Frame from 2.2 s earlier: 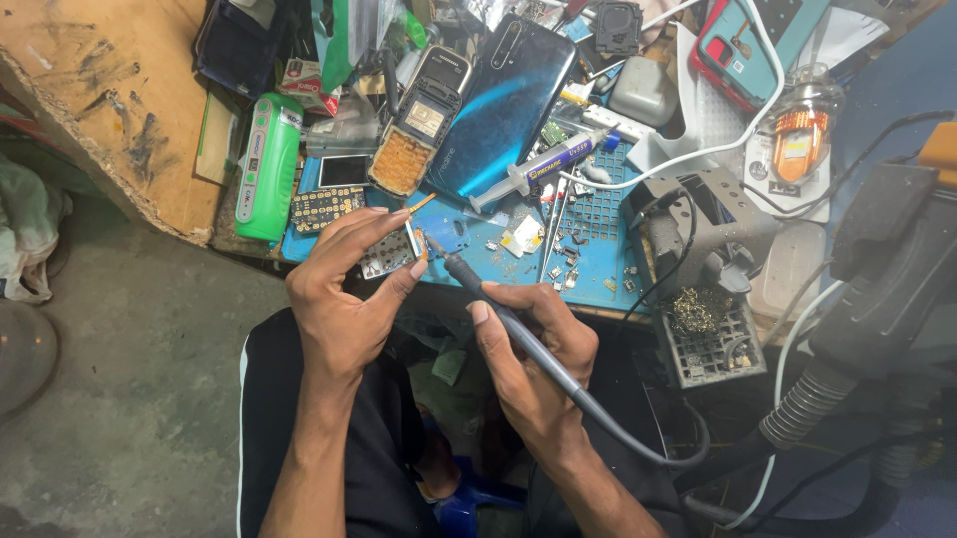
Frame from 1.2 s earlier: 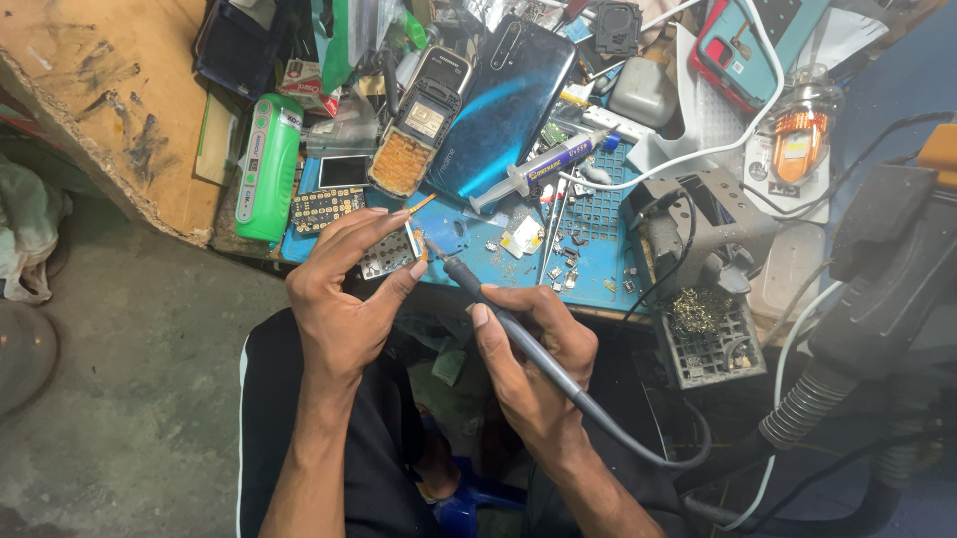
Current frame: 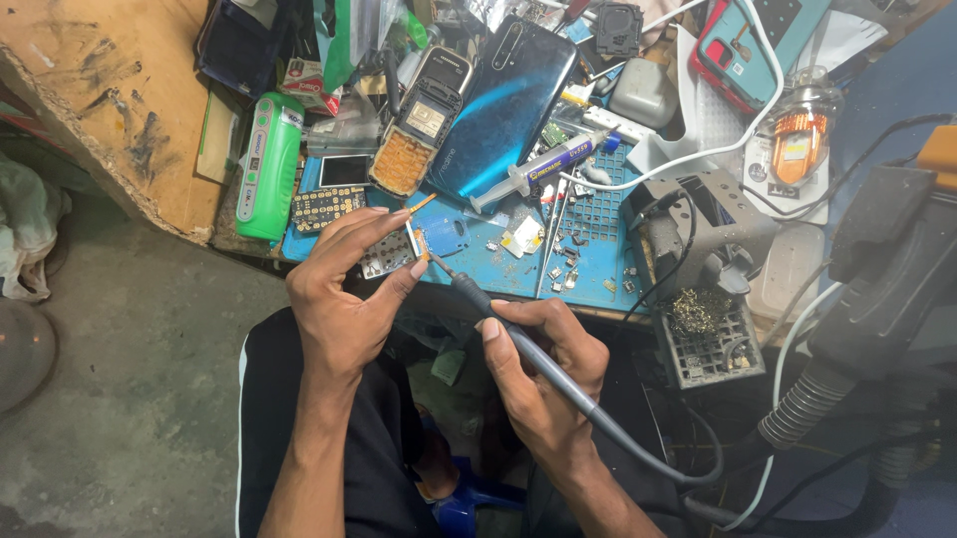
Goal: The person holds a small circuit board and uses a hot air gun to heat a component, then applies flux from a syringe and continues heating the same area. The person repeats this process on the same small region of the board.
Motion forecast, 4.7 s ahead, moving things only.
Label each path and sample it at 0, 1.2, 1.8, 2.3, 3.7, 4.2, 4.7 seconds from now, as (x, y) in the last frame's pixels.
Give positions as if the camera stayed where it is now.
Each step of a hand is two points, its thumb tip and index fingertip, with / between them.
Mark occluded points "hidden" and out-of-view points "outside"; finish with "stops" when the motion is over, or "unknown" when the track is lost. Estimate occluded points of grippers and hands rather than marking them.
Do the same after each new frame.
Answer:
grey soldering iron: (525, 345) (819, 407) (755, 379) (748, 376) (737, 358) stops
right hand: (490, 323)/(497, 311) (790, 393)/(828, 395) (714, 366)/(756, 320) (719, 361)/(760, 315) (523, 305)/(530, 264) (526, 308)/(529, 281) (521, 279)/(517, 249)

